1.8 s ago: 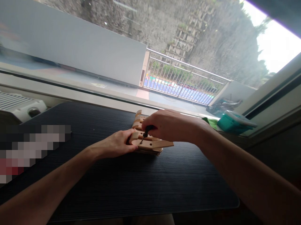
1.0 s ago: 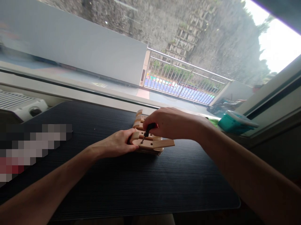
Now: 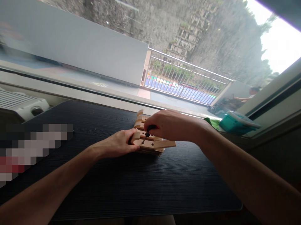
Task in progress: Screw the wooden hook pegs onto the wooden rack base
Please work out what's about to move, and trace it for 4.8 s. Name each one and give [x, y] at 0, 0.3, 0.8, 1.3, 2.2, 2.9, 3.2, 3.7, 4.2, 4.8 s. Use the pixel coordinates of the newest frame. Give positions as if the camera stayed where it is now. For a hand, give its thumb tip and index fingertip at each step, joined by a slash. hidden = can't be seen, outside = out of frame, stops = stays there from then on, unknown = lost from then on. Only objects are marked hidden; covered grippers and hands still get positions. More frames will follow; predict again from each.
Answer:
black-handled screwdriver: [148, 134] [148, 133] [148, 134] [148, 134] [148, 134] [147, 133] [148, 133] [147, 133] [147, 128] [151, 129]
right hand: [152, 132]/[147, 135] [148, 129]/[150, 133] [151, 132]/[148, 136] [143, 127]/[149, 132] [146, 129]/[151, 132] [148, 130]/[147, 133] [144, 128]/[151, 132] [146, 130]/[147, 132] [145, 124]/[143, 124] [150, 121]/[154, 125]

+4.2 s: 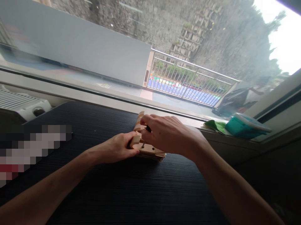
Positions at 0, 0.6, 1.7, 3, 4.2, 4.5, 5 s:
black-handled screwdriver: [146, 132] [151, 133] [147, 135] [154, 132] [148, 142] stops
right hand: [144, 129]/[143, 128] [151, 125]/[155, 128] [143, 128]/[148, 130] [152, 132]/[155, 132] [150, 139]/[150, 140] [156, 140]/[151, 145] [157, 139]/[149, 144]

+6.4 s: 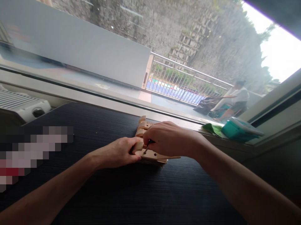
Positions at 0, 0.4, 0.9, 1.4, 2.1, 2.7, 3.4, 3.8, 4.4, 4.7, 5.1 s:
left hand: [140, 157]/[137, 154] [141, 156]/[142, 152] [140, 156]/[139, 152] [140, 156]/[141, 151] [140, 156]/[140, 152] [140, 156]/[139, 152] [140, 155]/[141, 151] [140, 156]/[141, 152] [140, 156]/[142, 152] stops
right hand: [149, 144]/[152, 149] [154, 146]/[151, 141] [147, 143]/[153, 146] [155, 144]/[155, 148] [153, 144]/[152, 147] [147, 142]/[153, 143] [152, 142]/[153, 145] [155, 145]/[151, 149] [150, 144]/[152, 144] [156, 146]/[153, 149] [151, 145]/[152, 147]

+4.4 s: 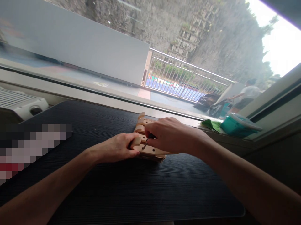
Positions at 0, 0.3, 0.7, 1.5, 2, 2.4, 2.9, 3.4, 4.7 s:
right hand: [148, 139]/[151, 139] [154, 141]/[151, 144] [149, 140]/[151, 142] [146, 139]/[150, 140] [156, 141]/[152, 144] [144, 139]/[148, 139] [153, 139]/[149, 143] [145, 137]/[149, 138] [155, 140]/[151, 146]

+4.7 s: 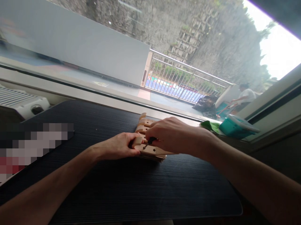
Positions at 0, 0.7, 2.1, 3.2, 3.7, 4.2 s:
black-handled screwdriver: [150, 141] [173, 127] [175, 149] [167, 150] [165, 149] [165, 149]
right hand: [157, 140]/[152, 145] [172, 125]/[170, 133] [177, 149]/[170, 147] [170, 154]/[165, 147] [169, 153]/[164, 146] [167, 151]/[160, 146]

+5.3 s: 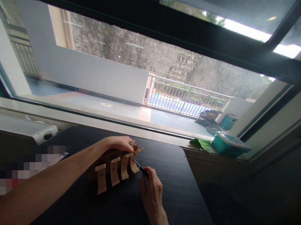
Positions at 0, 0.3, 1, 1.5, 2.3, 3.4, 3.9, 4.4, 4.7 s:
right hand: [145, 175]/[144, 170] [144, 177]/[143, 172] [143, 177]/[142, 173] [141, 176]/[141, 175] [139, 176]/[138, 171] [140, 175]/[137, 168] [140, 172]/[139, 168] [139, 173]/[139, 180] [140, 174]/[139, 178]

